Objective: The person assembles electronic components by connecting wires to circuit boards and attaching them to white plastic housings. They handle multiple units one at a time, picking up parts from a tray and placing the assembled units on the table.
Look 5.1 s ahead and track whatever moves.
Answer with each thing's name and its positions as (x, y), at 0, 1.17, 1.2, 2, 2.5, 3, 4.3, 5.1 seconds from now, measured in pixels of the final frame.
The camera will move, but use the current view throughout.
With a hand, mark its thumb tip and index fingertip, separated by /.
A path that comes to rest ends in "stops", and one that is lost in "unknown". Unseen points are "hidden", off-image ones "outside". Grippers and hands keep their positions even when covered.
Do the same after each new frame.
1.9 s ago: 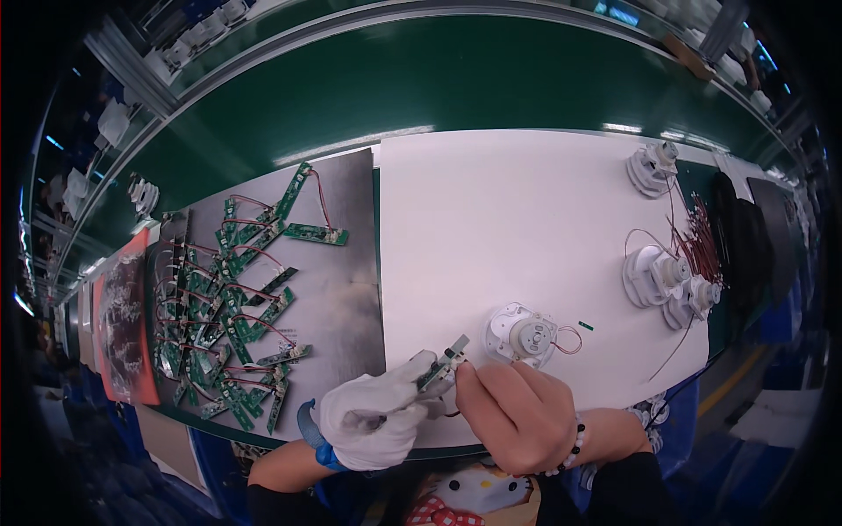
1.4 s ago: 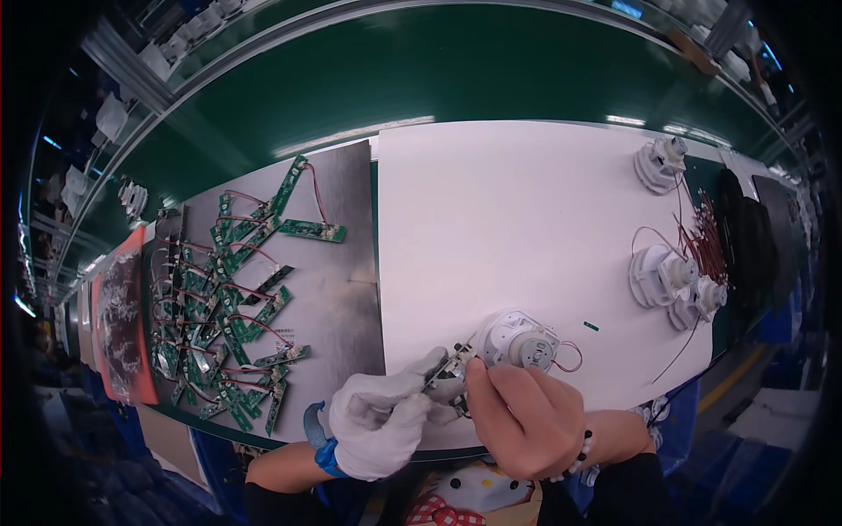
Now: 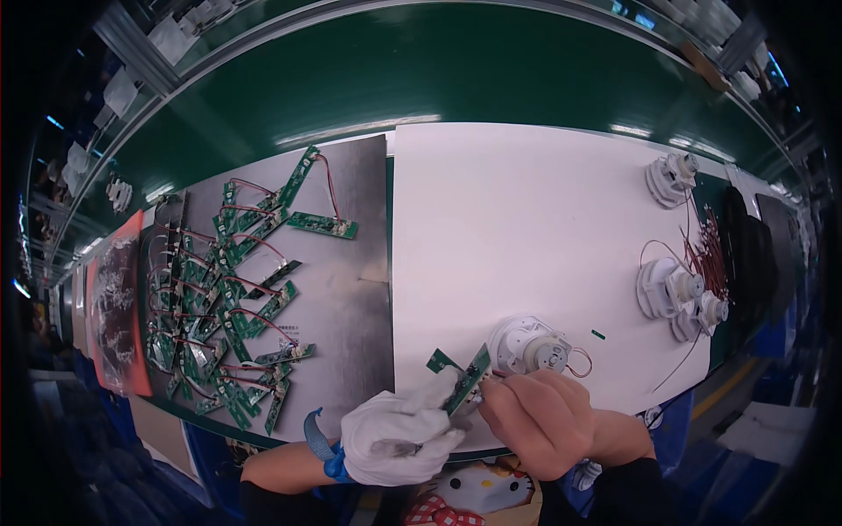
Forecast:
wired pair of green circuit boards: (466, 381) (467, 364) (467, 364) (452, 332) (445, 343) (457, 353) (435, 389) (446, 379)
left hand: (452, 435)/(436, 433) (424, 382)/(423, 372) (424, 381)/(423, 371) (403, 355)/(403, 344) (400, 326)/(409, 312) (410, 340)/(416, 326) (438, 382)/(443, 358) (433, 381)/(440, 359)
right hand: (500, 399)/(492, 379) (502, 373)/(477, 343) (503, 373)/(477, 344) (583, 347)/(598, 277) (591, 416)/(591, 414) (575, 452)/(566, 456) (513, 353)/(519, 359) (527, 361)/(523, 362)

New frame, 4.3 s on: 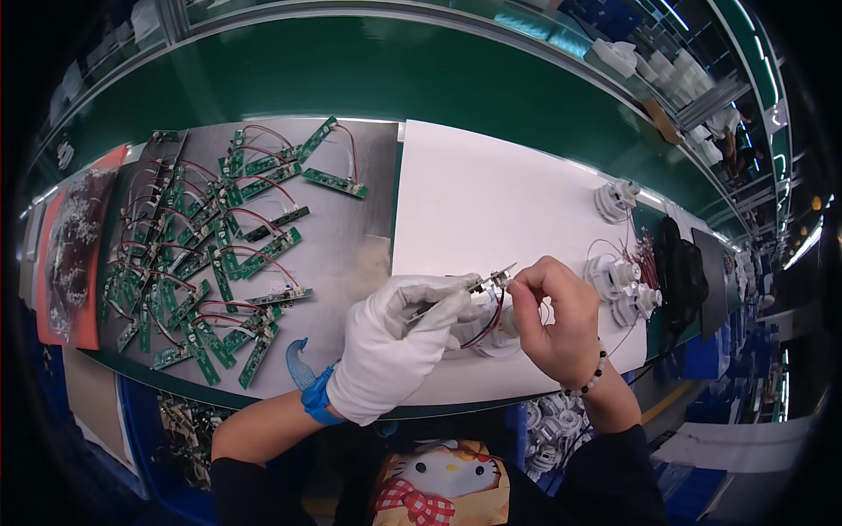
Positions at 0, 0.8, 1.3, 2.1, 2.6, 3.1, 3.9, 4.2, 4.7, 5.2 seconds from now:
white plastic motor housing: (497, 335) (497, 335) (497, 335) (516, 316) (550, 76) (514, 81) stops
wired pair of green circuit boards: (474, 288) (475, 288) (487, 300) (466, 260) (548, 48) (512, 50) stops
white plastic motor housing: (616, 200) (616, 200) (616, 200) (616, 200) (616, 200) (612, 190) (527, 279) stops
wired pair of green circuit boards: (334, 183) (334, 183) (334, 183) (334, 183) (334, 183) (334, 183) (359, 167) (440, 272) (446, 260) (444, 276)
left hand: (457, 302)/(457, 287) (453, 301)/(454, 288) (458, 325)/(457, 314) (384, 263)/(366, 186) (407, 286)/(416, 236) (413, 274)/(434, 227) (344, 173)/(343, 173) (446, 248)/(433, 246) (435, 276)/(425, 260) (443, 301)/(428, 292)
right hand: (509, 288)/(517, 289) (519, 297)/(521, 289) (517, 307)/(521, 304) (482, 356)/(490, 269) (469, 103)/(509, 92) (605, 199)/(612, 169) (469, 336)/(464, 309) (466, 352)/(456, 340) (471, 363)/(463, 352) (478, 359)/(471, 354)

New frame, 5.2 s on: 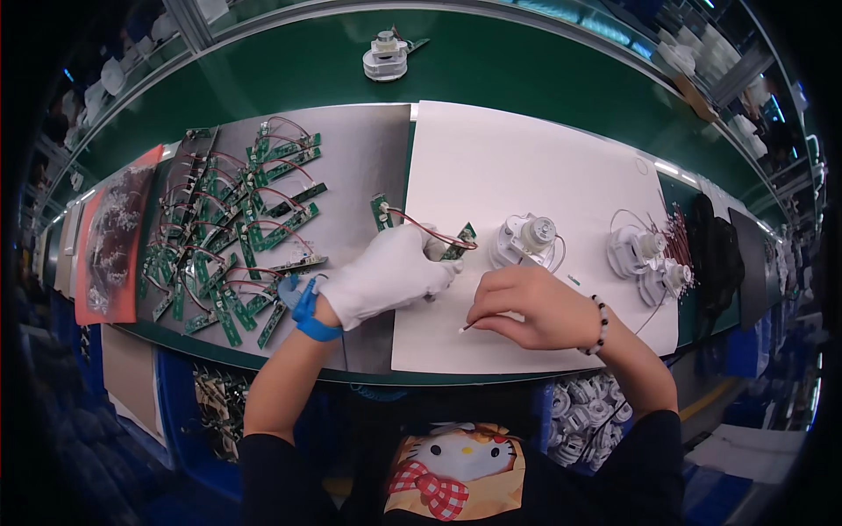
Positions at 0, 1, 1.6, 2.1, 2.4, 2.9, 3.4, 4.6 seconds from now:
wired pair of green circuit boards: (457, 246) (461, 270) (442, 263) (451, 267) (455, 270) (455, 259) (452, 258) (464, 253)
left hand: (453, 270)/(440, 262) (451, 297)/(447, 290) (440, 278)/(443, 266) (450, 274)/(456, 269) (456, 263)/(461, 268) (451, 259)/(458, 261) (451, 256)/(460, 249) (449, 263)/(459, 253)
right hand: (484, 328)/(477, 322) (499, 282)/(496, 275) (479, 301)/(477, 287) (494, 286)/(491, 278) (496, 282)/(491, 279) (501, 275)/(492, 264) (508, 294)/(494, 271) (497, 266)/(493, 262)

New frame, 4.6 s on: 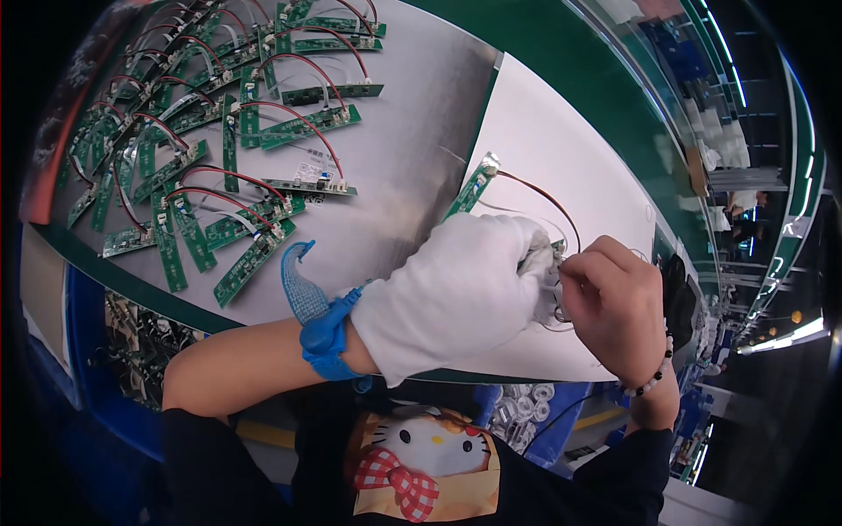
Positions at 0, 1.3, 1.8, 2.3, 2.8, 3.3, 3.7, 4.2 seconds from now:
white plastic motor housing: (556, 300) (556, 300) (556, 300) (556, 300) (583, 312) (585, 330) (606, 370) (590, 362)
wired pair of green circuit boards: (553, 254) (589, 283) (544, 251) (543, 249) (541, 247) (537, 241) (564, 272) (579, 281)
left hand: (538, 260)/(543, 249) (521, 295)/(519, 287) (521, 259)/(514, 260) (522, 250)/(512, 247) (522, 249)/(511, 245) (524, 234)/(514, 237) (526, 274)/(523, 271) (529, 280)/(531, 274)
right hand: (569, 277)/(572, 273) (552, 301)/(540, 295) (536, 348)/(544, 334) (558, 339)/(559, 323) (582, 338)/(588, 337) (597, 331)/(607, 331) (611, 391)/(622, 379) (615, 333)/(598, 322)

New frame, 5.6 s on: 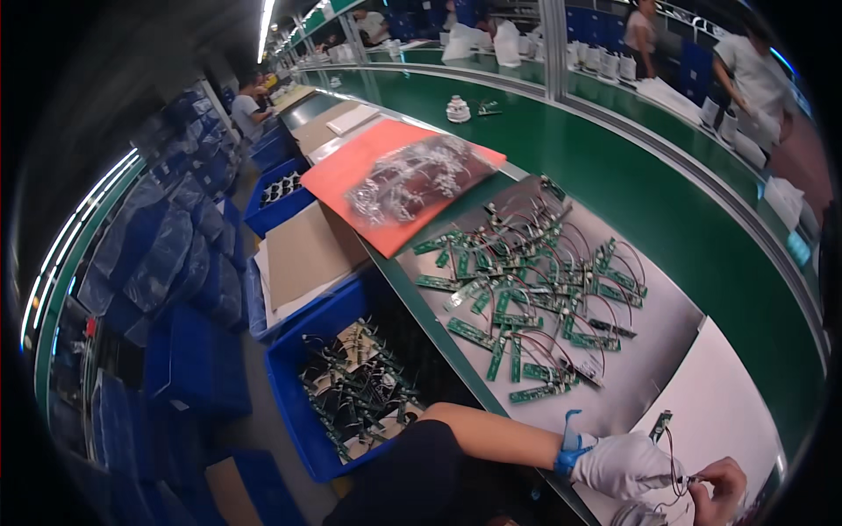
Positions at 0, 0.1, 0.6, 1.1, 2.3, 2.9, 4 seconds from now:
white plastic motor housing: (638, 517) (638, 517) (655, 514) (757, 295) (688, 278) stops
wired pair of green circuit boards: (678, 481) (674, 477) (679, 427) (773, 277) (708, 255) stops
wired pair of green circuit boards: (610, 327) (610, 327) (610, 327) (610, 327) (610, 327) (615, 332) (706, 410)
left hand: (661, 487)/(673, 480) (666, 473)/(675, 465) (672, 432)/(677, 412) (653, 445)/(672, 398) (678, 435)/(710, 414) (600, 340)/(619, 334) (700, 339)/(719, 320)
right hand: (682, 499)/(715, 455) (674, 508)/(717, 446) outside/(657, 496) (745, 283)/(753, 282) (729, 502)/(744, 465) (646, 500)/(657, 483) (648, 513)/(640, 507)

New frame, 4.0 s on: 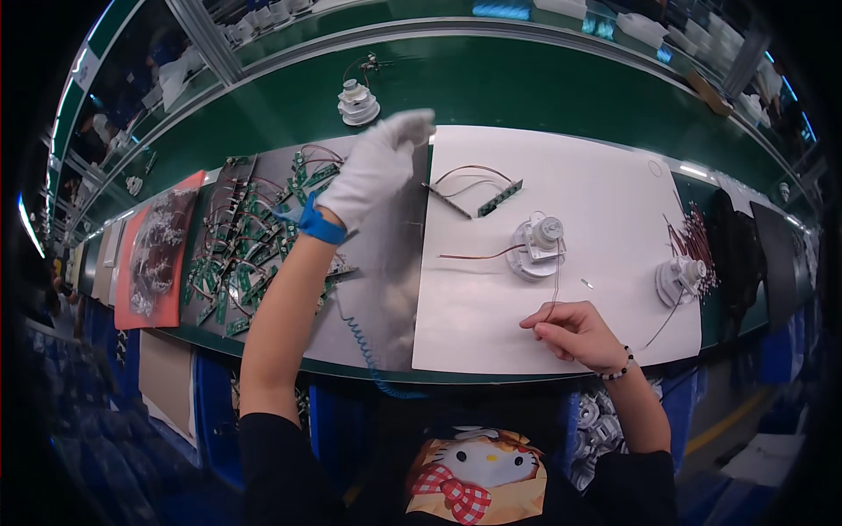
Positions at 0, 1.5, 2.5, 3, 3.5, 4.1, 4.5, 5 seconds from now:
wired pair of green circuit boards: (497, 199) (409, 276) (361, 298) (427, 258) (489, 299) (490, 321) (501, 321) (509, 315)
left hand: (419, 153)/(428, 122) (412, 265)/(415, 260) (345, 295)/(342, 278) (414, 261)/(406, 254) (478, 312)/(465, 300) (479, 326)/(471, 305) (495, 336)/(479, 321) (503, 328)/(503, 306)
right hand: (536, 328)/(522, 329) (547, 330)/(536, 329) (543, 329)/(540, 320) (528, 303)/(522, 294) (540, 293)/(537, 284) (529, 313)/(528, 308) stops

